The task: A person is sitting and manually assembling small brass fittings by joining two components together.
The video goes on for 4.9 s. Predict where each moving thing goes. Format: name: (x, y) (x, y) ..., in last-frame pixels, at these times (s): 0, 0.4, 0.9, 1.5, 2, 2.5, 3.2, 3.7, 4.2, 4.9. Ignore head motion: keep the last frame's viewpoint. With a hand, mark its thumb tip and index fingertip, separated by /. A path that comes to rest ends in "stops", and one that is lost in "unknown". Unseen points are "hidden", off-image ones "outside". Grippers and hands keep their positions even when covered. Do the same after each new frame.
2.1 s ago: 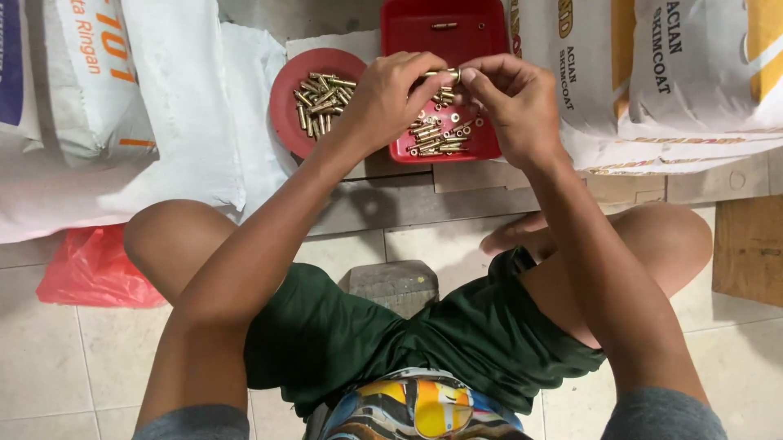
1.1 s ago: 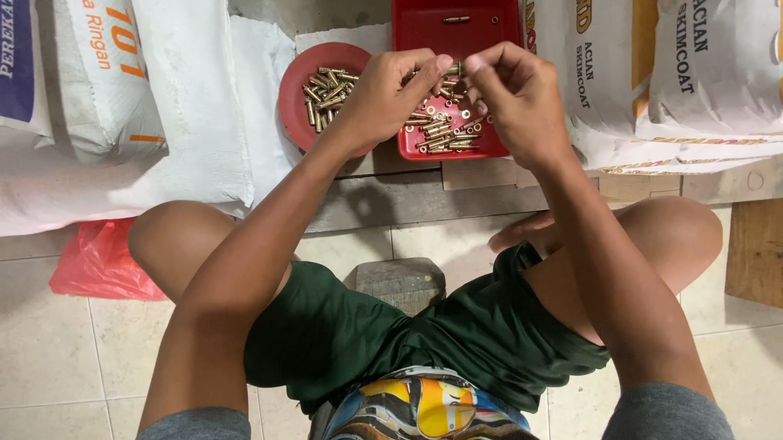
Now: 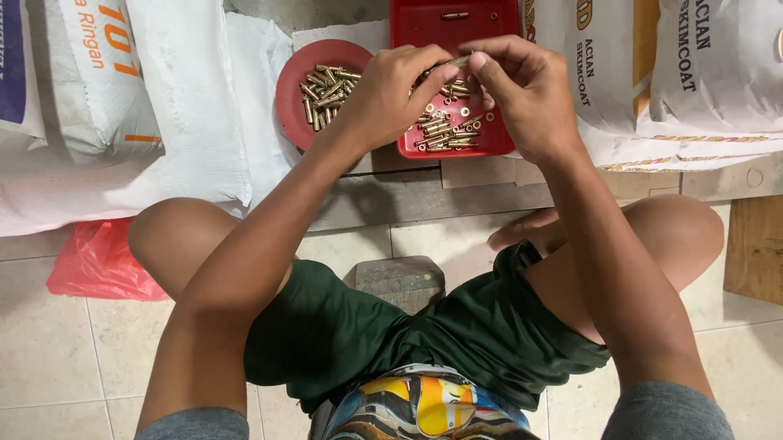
brass anchor bolt: (450, 64) (459, 57) (461, 60) (461, 60) (463, 59) (461, 56) (461, 62) (453, 54) (459, 41) (449, 45)
small brass washer: hidden (471, 56) (475, 58) (475, 59) (476, 58) (473, 54) (466, 62) (462, 54) (469, 42) (486, 40)
small brass nut: hidden (476, 55) hidden hidden hidden (479, 53) (470, 62) (478, 60) (488, 44) hidden
left hand: (455, 69)/(449, 75) (452, 62)/(446, 79) (456, 66)/(450, 80) (456, 66)/(446, 80) (456, 65)/(450, 79) (454, 62)/(447, 77) (459, 54)/(446, 88) (458, 49)/(468, 65) (466, 42)/(473, 54) (474, 45)/(471, 58)
right hand: (471, 57)/(460, 54) (476, 69)/(470, 41) (478, 55)/(476, 68) (476, 64)/(472, 55) (483, 50)/(476, 67) (475, 62)/(471, 47) (463, 70)/(463, 51) (466, 68)/(477, 57) (491, 46)/(486, 46) (492, 41)/(491, 53)

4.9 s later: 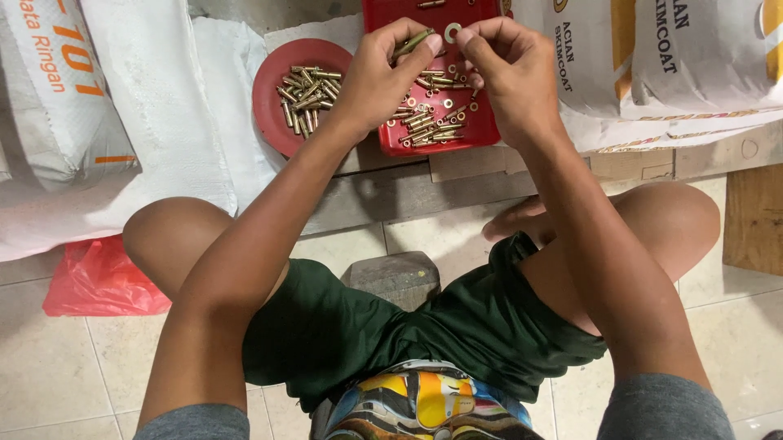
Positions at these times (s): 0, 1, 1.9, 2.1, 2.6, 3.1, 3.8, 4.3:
brass anchor bolt: (414, 42) (457, 19) hidden hidden hidden hidden hidden hidden
brass anchor bolt: hidden hidden hidden hidden hidden hidden (344, 118) (404, 89)
left hand: (440, 40)/(439, 53) (430, 18)/(439, 5) (308, 103)/(309, 98) (295, 144)/(301, 140) (292, 141)/(296, 138) (295, 146)/(298, 128) (340, 130)/(338, 119) (409, 101)/(404, 84)
right hand: (459, 33)/(459, 47) (489, 22)/(481, 12) (353, 145)/(344, 145) (317, 141)/(315, 136) (322, 129)/(321, 131) (331, 128)/(330, 133) (362, 115)/(366, 114) (426, 72)/(434, 105)

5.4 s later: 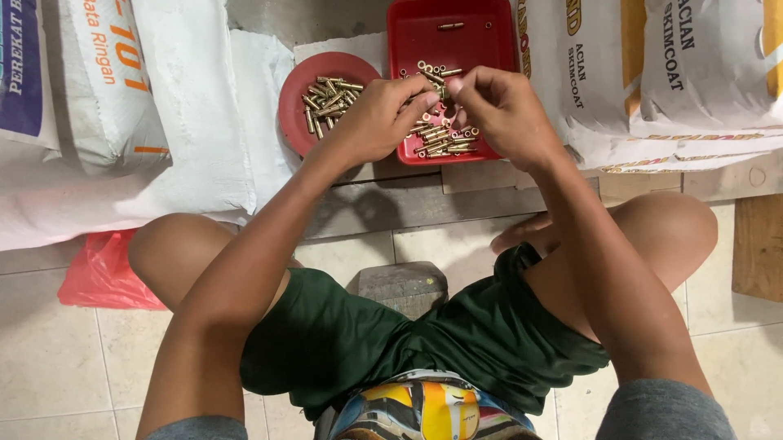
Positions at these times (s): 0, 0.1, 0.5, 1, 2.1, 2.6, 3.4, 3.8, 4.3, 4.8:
left hand: (436, 96)/(429, 115) (437, 98)/(425, 118) (441, 97)/(441, 113) (447, 88)/(457, 111) (437, 102)/(440, 82) (442, 101)/(455, 74) (448, 104)/(443, 88) stops
right hand: (449, 83)/(455, 111) (446, 105)/(444, 89) (447, 107)/(449, 88) (453, 100)/(454, 97) (451, 93)/(456, 93) (454, 91)/(455, 94) (452, 102)/(457, 95) (455, 101)/(458, 96) (449, 103)/(451, 96) (456, 86)/(460, 116)

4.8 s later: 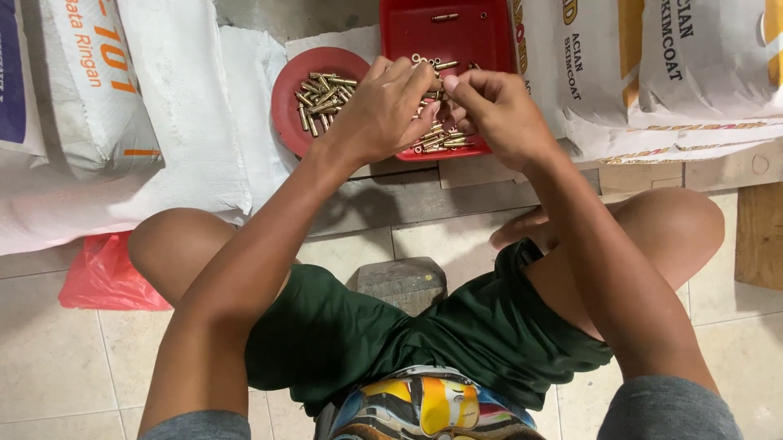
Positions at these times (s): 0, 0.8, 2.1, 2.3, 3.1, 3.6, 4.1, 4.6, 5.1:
brass anchor bolt: (432, 94) (427, 97) (424, 103) (426, 95) (417, 82) (435, 63) (444, 60) (429, 77) (418, 64)
small brass washer: hidden hidden (431, 103) hidden hidden hidden hidden hidden (456, 58)
small brass nut: hidden hidden (434, 103) (438, 98) (456, 77) hidden hidden hidden hidden
left hand: (437, 102)/(431, 88) (432, 107)/(428, 94) (427, 106)/(420, 108) (429, 108)/(425, 94) (417, 84)/(428, 92) (460, 63)/(455, 70) (447, 55)/(450, 60) (437, 67)/(450, 56) (450, 61)/(451, 66)
right hand: (446, 79)/(451, 110) (439, 90)/(446, 109) (434, 112)/(434, 99) (440, 87)/(446, 117) (460, 79)/(452, 73) (467, 68)/(464, 69) (456, 63)/(454, 46) (426, 95)/(426, 78) (460, 59)/(457, 59)

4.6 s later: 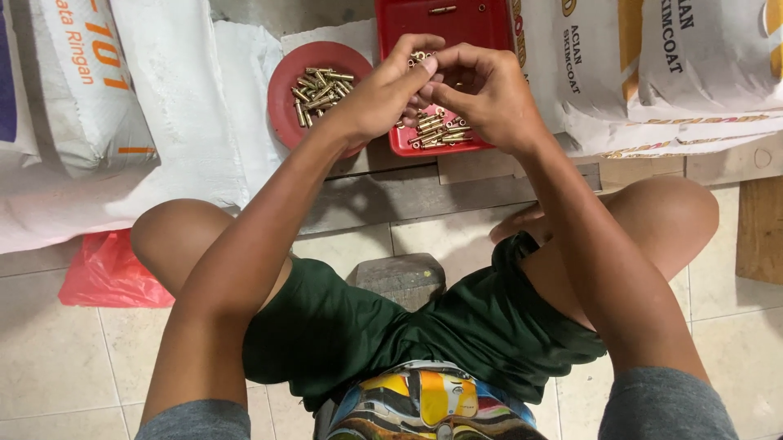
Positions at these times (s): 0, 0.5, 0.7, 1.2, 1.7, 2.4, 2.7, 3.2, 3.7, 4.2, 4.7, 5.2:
brass anchor bolt: (423, 71) (412, 57) (423, 48) (449, 40) (476, 31) (482, 21) hidden hidden hidden hidden hidden hidden
small brass washer: hidden (451, 52) (464, 42) hidden hidden hidden hidden hidden hidden hidden hidden hidden
left hand: (431, 61)/(445, 50) (444, 54)/(446, 60) (455, 45)/(458, 50) (451, 51)/(455, 42) (444, 37)/(453, 32) (456, 23)/(461, 13) (427, 19)/(432, 6) (340, 83)/(343, 82) (321, 154)/(325, 120) (310, 145)/(321, 121) (314, 138)/(325, 123) (317, 133)/(322, 123)
right hand: (421, 89)/(420, 71) (454, 53)/(452, 52) (471, 43)/(465, 40) (441, 79)/(437, 73) (505, 28)/(497, 27) (509, 25)/(502, 19) (517, 21)/(510, 10) (376, 115)/(371, 110) (337, 127)/(339, 122) (330, 128)/(334, 120) (325, 130)/(330, 124) (323, 127)/(331, 121)

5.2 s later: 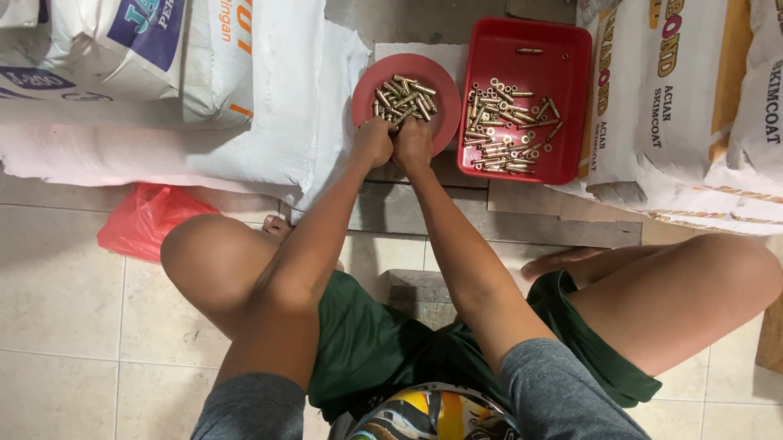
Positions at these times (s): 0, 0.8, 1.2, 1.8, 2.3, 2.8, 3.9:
brass anchor bolt: hidden (462, 68) (545, 77) (533, 87) (529, 89) (536, 94) (538, 90)
left hand: (390, 139)/(395, 131) (467, 64)/(467, 57) (536, 82)/(543, 67) (552, 91)/(554, 86) stops
right hand: (399, 134)/(406, 131) (471, 84)/(472, 73) (558, 75)/(553, 86) (561, 90)/(561, 89) (559, 94)/(556, 86) (553, 105)/(565, 94) (569, 89)/(567, 88)

